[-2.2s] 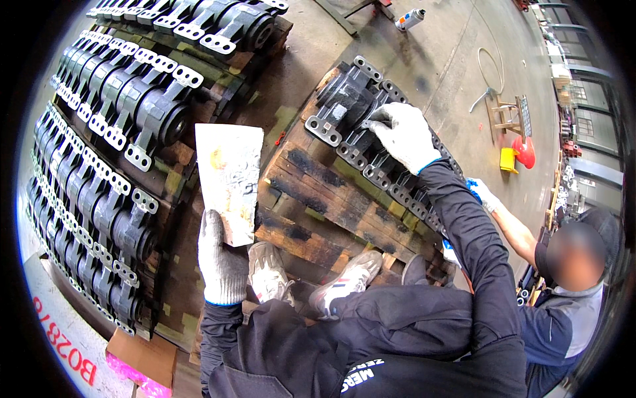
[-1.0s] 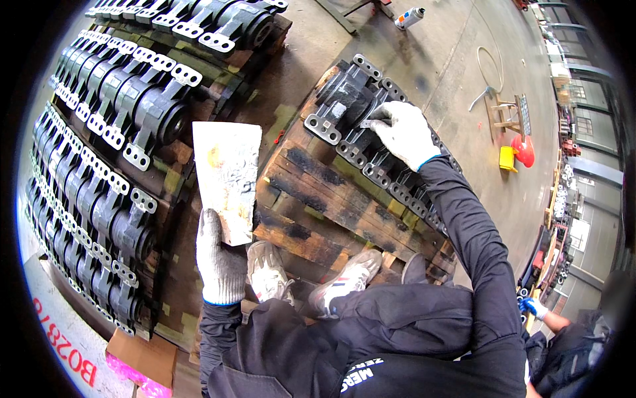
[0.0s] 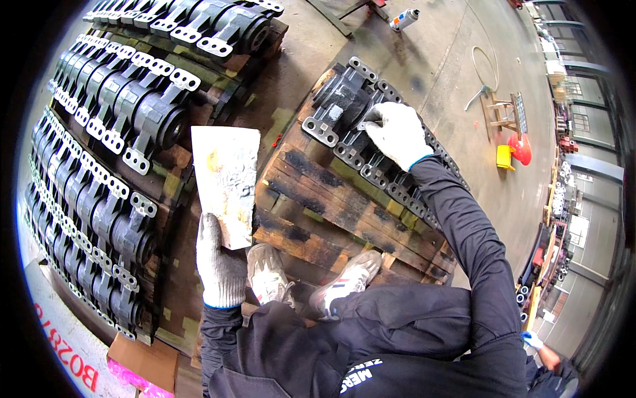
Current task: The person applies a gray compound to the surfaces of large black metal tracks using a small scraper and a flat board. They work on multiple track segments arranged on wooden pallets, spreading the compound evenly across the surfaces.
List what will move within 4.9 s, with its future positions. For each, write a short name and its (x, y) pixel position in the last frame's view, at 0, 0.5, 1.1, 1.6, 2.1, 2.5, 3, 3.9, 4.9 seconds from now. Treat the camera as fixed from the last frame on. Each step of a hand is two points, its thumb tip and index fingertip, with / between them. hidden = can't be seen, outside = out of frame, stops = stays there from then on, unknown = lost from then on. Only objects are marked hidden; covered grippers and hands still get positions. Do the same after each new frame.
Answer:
flat board with gray compound: (226, 184) hidden hidden (223, 184) (223, 184) (222, 184) (224, 183) (223, 183) (274, 144)
small metal scraper: (363, 126) (364, 126) (365, 125) (367, 125) (363, 138) hidden hidden (369, 135) (309, 153)
right hand: (371, 125)/(374, 120) (371, 125)/(375, 122) (374, 125)/(377, 120) (380, 125)/(382, 118) (370, 147)/(370, 136) (372, 141)/(375, 131) (372, 152)/(374, 142) (382, 141)/(387, 136) (324, 153)/(318, 157)

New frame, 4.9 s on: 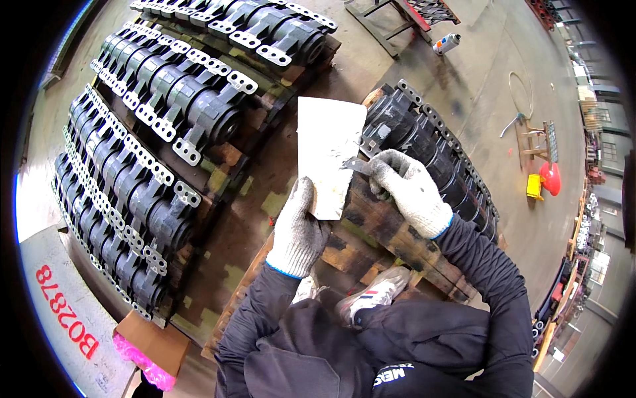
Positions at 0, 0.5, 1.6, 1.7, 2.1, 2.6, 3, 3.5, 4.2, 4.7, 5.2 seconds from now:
flat board with gray compound: (328, 154) (346, 154) (356, 159) (337, 156) (284, 149) (283, 151) (284, 153) (286, 154) stops
small metal scraper: (360, 166) (376, 170) (386, 168) (404, 159) (412, 148) (406, 148) (409, 147) (408, 147) (405, 148) (420, 143) (422, 142)
left hand: (302, 180)/(323, 168) (317, 179)/(332, 164) (320, 181)/(338, 169) (307, 181)/(326, 169) (262, 180)/(279, 164) (260, 180)/(279, 166) (261, 182)/(279, 168) (261, 183)/(278, 169) stops
right hand: (374, 168)/(367, 171) (390, 171)/(386, 173) (406, 184)/(402, 164) (419, 176)/(418, 159) (422, 157)/(424, 148) (414, 153)/(417, 149) (422, 150)/(425, 147) (418, 151)/(422, 148) (416, 151)/(419, 148) (430, 155)/(428, 144) (430, 158)/(427, 144)

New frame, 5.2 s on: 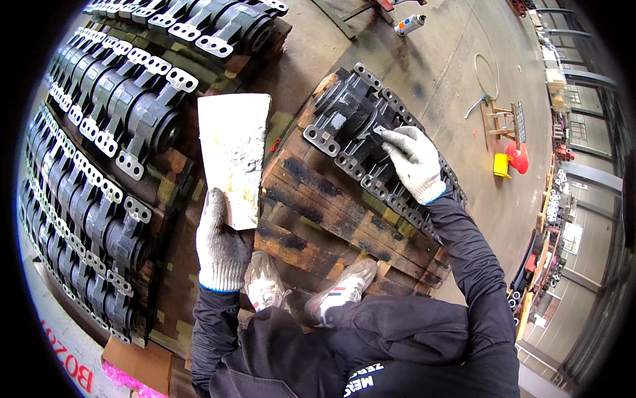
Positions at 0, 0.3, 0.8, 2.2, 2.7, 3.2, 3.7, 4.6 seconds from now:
flat board with gray compound: (234, 159) (233, 160) (230, 162) (235, 161) (234, 162) (231, 161) (228, 157) (199, 143)
small metal scraper: (381, 130) (375, 134) (369, 134) (366, 135) (367, 135) (371, 131) (371, 131) (384, 208)
left hand: (210, 193)/(226, 174) (210, 194)/(226, 176) (206, 196)/(222, 177) (211, 196)/(226, 177) (209, 198)/(224, 177) (207, 198)/(224, 177) (204, 195)/(226, 175) (173, 190)/(196, 173)
right hand: (391, 147)/(387, 132) (387, 141)/(386, 132) (384, 133)/(387, 127) (378, 136)/(381, 129) (379, 137)/(382, 130) (383, 133)/(386, 126) (383, 133)/(388, 126) (395, 212)/(399, 205)

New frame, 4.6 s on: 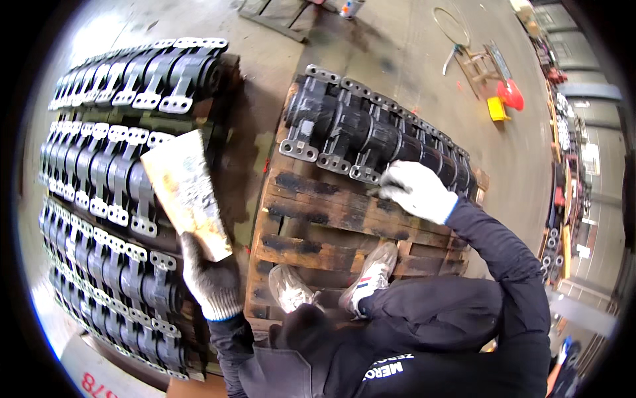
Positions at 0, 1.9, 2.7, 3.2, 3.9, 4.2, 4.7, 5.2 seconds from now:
flat board with gray compound: (188, 194) (552, 82) (368, 56) (352, 46) (359, 44) (378, 47) (379, 52) (424, 56)
small metal scraper: (375, 191) (446, 178) (417, 213) (441, 228) (432, 212) (432, 206) (441, 205) (437, 204)
left hand: (180, 240)/(194, 219) (574, 157)/(518, 85) (371, 91)/(331, 64) (339, 73)/(316, 45) (352, 102)/(323, 57) (376, 83)/(350, 61) (373, 116)/(347, 61) (427, 110)/(399, 81)
right hand: (386, 192)/(389, 183) (450, 194)/(446, 178) (419, 219)/(416, 213) (432, 212)/(427, 224) (433, 200)/(418, 214) (428, 194)/(415, 206) (435, 191)/(428, 201) (433, 192)/(423, 201)

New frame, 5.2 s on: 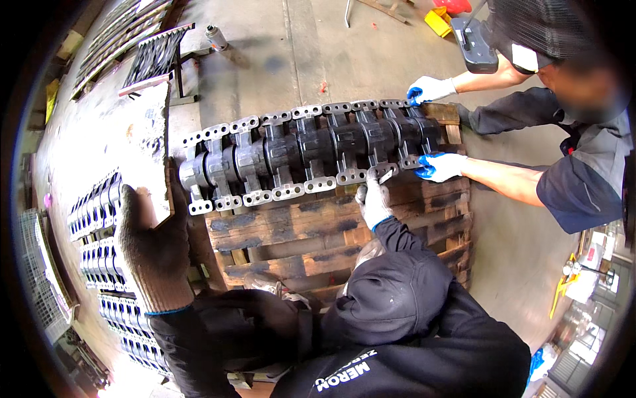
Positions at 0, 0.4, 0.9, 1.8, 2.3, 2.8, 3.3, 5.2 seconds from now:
flat board with gray compound: (142, 154) (147, 153) (143, 150) (140, 146) (146, 147) (144, 146) (137, 147) (127, 139)
small metal scraper: (386, 177) (378, 178) (368, 178) (366, 184) (359, 184) (402, 186) (409, 191) (383, 178)
left hand: (155, 194)/(150, 178) (161, 195)/(139, 182) (132, 186)/(144, 170) (152, 197)/(135, 184) (170, 197)/(135, 181) (158, 195)/(136, 181) (152, 194)/(131, 184) (147, 162)/(159, 152)
right hand: (375, 167)/(367, 181) (368, 171)/(357, 187) (342, 175)/(349, 187) (341, 181)/(345, 187) (336, 181)/(343, 191) (393, 175)/(381, 184) (395, 181)/(396, 176) (375, 176)/(377, 176)

